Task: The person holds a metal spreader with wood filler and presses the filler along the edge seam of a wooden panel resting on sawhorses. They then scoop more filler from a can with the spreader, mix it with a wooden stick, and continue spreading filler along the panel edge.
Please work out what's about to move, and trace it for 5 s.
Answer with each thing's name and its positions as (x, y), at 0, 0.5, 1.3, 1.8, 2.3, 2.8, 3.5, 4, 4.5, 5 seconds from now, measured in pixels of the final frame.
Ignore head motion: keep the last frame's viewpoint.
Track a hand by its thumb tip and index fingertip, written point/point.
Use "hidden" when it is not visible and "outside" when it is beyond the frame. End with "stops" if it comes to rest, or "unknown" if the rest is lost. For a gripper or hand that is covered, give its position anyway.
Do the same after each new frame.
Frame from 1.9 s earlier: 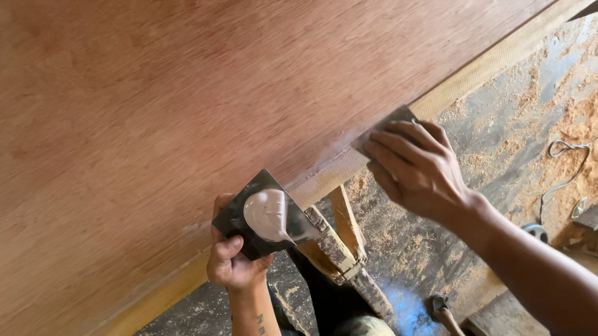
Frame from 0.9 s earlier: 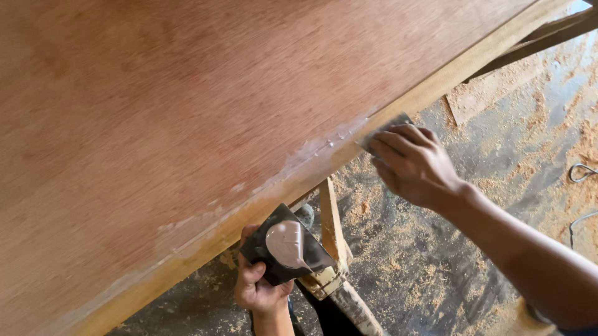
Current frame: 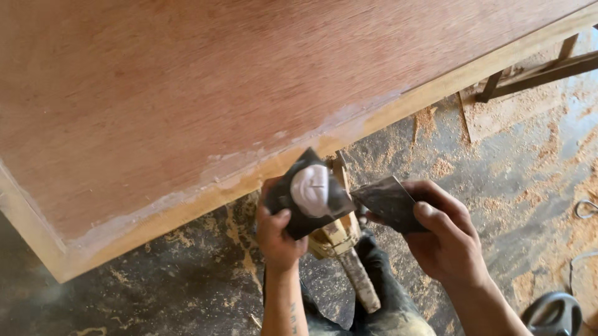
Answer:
large square metal filler plate: (308, 194) (442, 185) (509, 158) (367, 155) (346, 184) (355, 174) (362, 159) (333, 176) (335, 180) (360, 165)
small thin metal spreader: (391, 204) (512, 200) (561, 161) (477, 114) (437, 86) (460, 76) (458, 81) (410, 118) (419, 104) (467, 70)
left hand: (280, 212)/(287, 176) (420, 200)/(421, 167) (500, 176)/(498, 174) (353, 179)/(341, 153) (332, 204)/(321, 178) (353, 186)/(341, 186) (349, 180)/(337, 157) (318, 198)/(312, 171) (320, 203)/(313, 172) (347, 184)/(337, 173)
right hand: (421, 208)/(400, 191) (504, 210)/(492, 191) (558, 188)/(551, 170) (468, 119)/(459, 111) (423, 105)/(419, 95) (444, 98)/(443, 85) (454, 85)/(451, 72) (409, 121)/(407, 115) (412, 119)/(405, 112) (454, 92)/(449, 81)

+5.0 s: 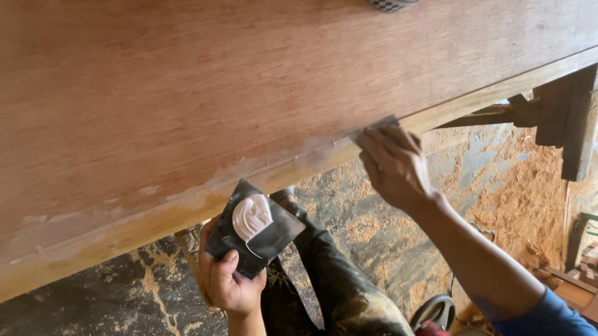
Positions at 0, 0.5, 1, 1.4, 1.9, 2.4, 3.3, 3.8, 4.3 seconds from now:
large square metal filler plate: (252, 229) (270, 216) (223, 240) (242, 233) (320, 214) (319, 134) (321, 180) (347, 179) (336, 177)
small thin metal spreader: (377, 133) (392, 138) (300, 172) (285, 222) (339, 214) (408, 147) (420, 120) (439, 111) (465, 103)
left hand: (233, 252)/(222, 239) (243, 243)/(244, 199) (200, 279)/(189, 225) (223, 263)/(226, 222) (308, 230)/(309, 204) (302, 148)/(304, 139) (302, 194)/(300, 168) (331, 191)/(323, 168) (320, 191)/(309, 162)
right hand: (363, 154)/(360, 140) (382, 144)/(380, 132) (298, 184)/(299, 164) (294, 247)/(281, 228) (341, 238)/(334, 222) (395, 160)/(388, 157) (401, 138)/(400, 127) (421, 133)/(422, 119) (450, 112)/(447, 104)

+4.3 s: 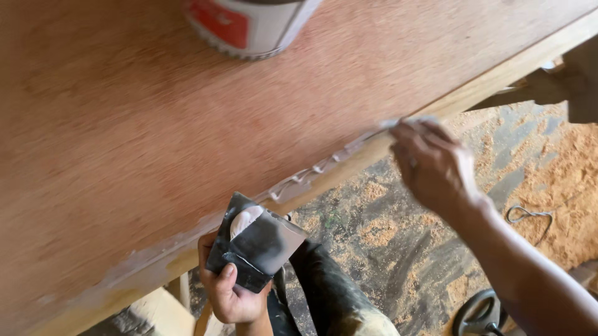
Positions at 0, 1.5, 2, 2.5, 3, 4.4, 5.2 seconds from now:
large square metal filler plate: (254, 243) (188, 298) (273, 244) (288, 227) (285, 232) (344, 265) (347, 269)
small thin metal spreader: (409, 126) (375, 177) (400, 133) (421, 128) (354, 217) (88, 208) (164, 176)
left hand: (226, 269)/(225, 228) (161, 323)/(160, 285) (248, 268)/(244, 231) (264, 247)/(262, 212) (266, 261)/(263, 225) (351, 298)/(327, 280) (353, 300)/(324, 282)
right hand: (391, 140)/(389, 128) (375, 183)/(373, 172) (382, 160)/(381, 144) (404, 150)/(401, 134) (386, 225)/(361, 204) (144, 203)/(136, 218) (218, 180)/(199, 199)

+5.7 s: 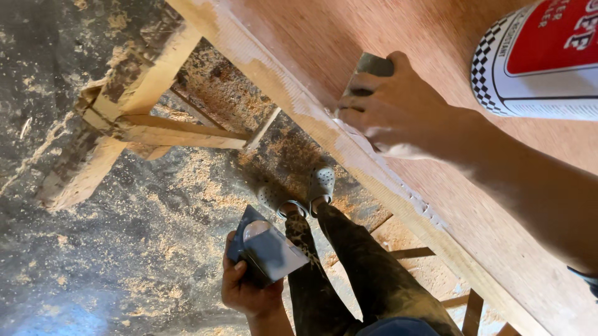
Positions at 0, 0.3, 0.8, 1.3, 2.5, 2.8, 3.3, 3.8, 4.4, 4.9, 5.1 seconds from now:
large square metal filler plate: (264, 248) (268, 242) (272, 235) (284, 222) (276, 202) (269, 201) (247, 182) (227, 173) (196, 158) (190, 158) (229, 166)
small thin metal spreader: (366, 82) (389, 111) (429, 163) (468, 211) (449, 246) (444, 242) (397, 213) (377, 178) (339, 133) (351, 219) (430, 261)
left hand: (238, 266)/(236, 229) (240, 258)/(238, 221) (246, 249)/(245, 210) (258, 231)/(260, 192) (247, 196)/(271, 170) (240, 189)/(264, 164) (213, 172)/(241, 148) (192, 161)/(218, 136) (158, 147)/(190, 123) (151, 153)/(185, 122) (193, 154)/(227, 126)
right hand: (377, 142)/(341, 112) (394, 166)/(364, 135) (430, 219)/(401, 186) (450, 259)/(435, 228) (424, 241)/(438, 226) (437, 249)/(444, 240) (395, 215)/(395, 204) (366, 191)/(372, 180) (329, 127)/(344, 119) (345, 219)/(348, 202) (429, 261)/(437, 244)

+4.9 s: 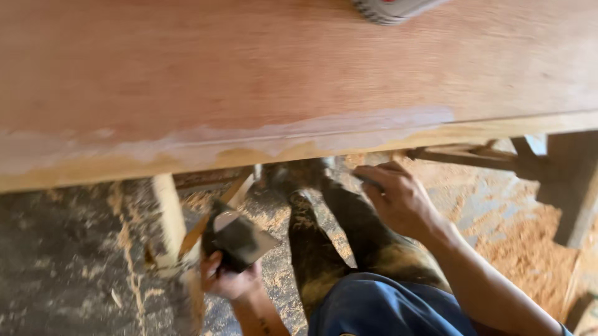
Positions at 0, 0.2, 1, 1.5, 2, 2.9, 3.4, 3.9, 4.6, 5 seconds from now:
large square metal filler plate: (237, 236) (264, 219) (342, 167) (258, 132) (258, 127) (366, 158) (457, 205) (595, 276) outside (589, 254)
small thin metal spreader: (367, 180) (444, 153) (460, 132) (449, 143) (359, 150) (399, 188) (575, 184) outside outside outside
left hand: (215, 257)/(212, 219) (239, 236)/(239, 199) (319, 177)/(319, 136) (228, 142)/(237, 104) (221, 130)/(236, 91) (341, 153)/(354, 129) (436, 197)/(451, 168) (578, 261)/(595, 235) outside outside/(593, 213)
right hand: (364, 184)/(355, 170) (443, 154)/(439, 136) (438, 154)/(441, 131) (436, 152)/(428, 138) (344, 163)/(353, 148) (409, 214)/(399, 186) (575, 219)/(570, 196) outside outside outside

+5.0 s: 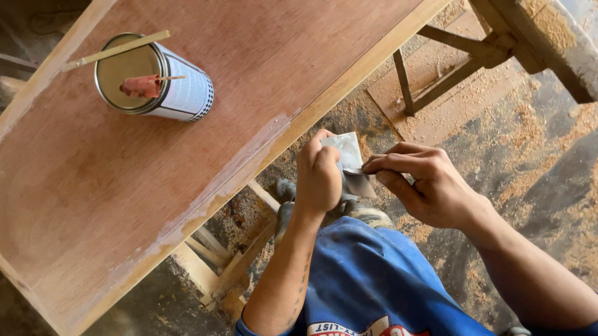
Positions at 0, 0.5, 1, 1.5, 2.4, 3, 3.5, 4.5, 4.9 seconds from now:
large square metal filler plate: (348, 165) (311, 154) (249, 92) stops
small thin metal spreader: (361, 171) (306, 158) (288, 125) (319, 123) (342, 101) (327, 114) (314, 121) (314, 122) (301, 145)
left hand: (331, 147)/(334, 136) (299, 139)/(303, 139) (234, 98)/(243, 90) (232, 100)/(242, 93) (231, 99)/(241, 92) (232, 97)/(244, 90) stops
right hand: (380, 173)/(368, 169) (317, 156)/(313, 153) (290, 136)/(285, 126) (310, 143)/(302, 133) (330, 119)/(323, 109) (316, 133)/(309, 122) (301, 144)/(294, 131) (308, 137)/(300, 126) (283, 163)/(293, 145)

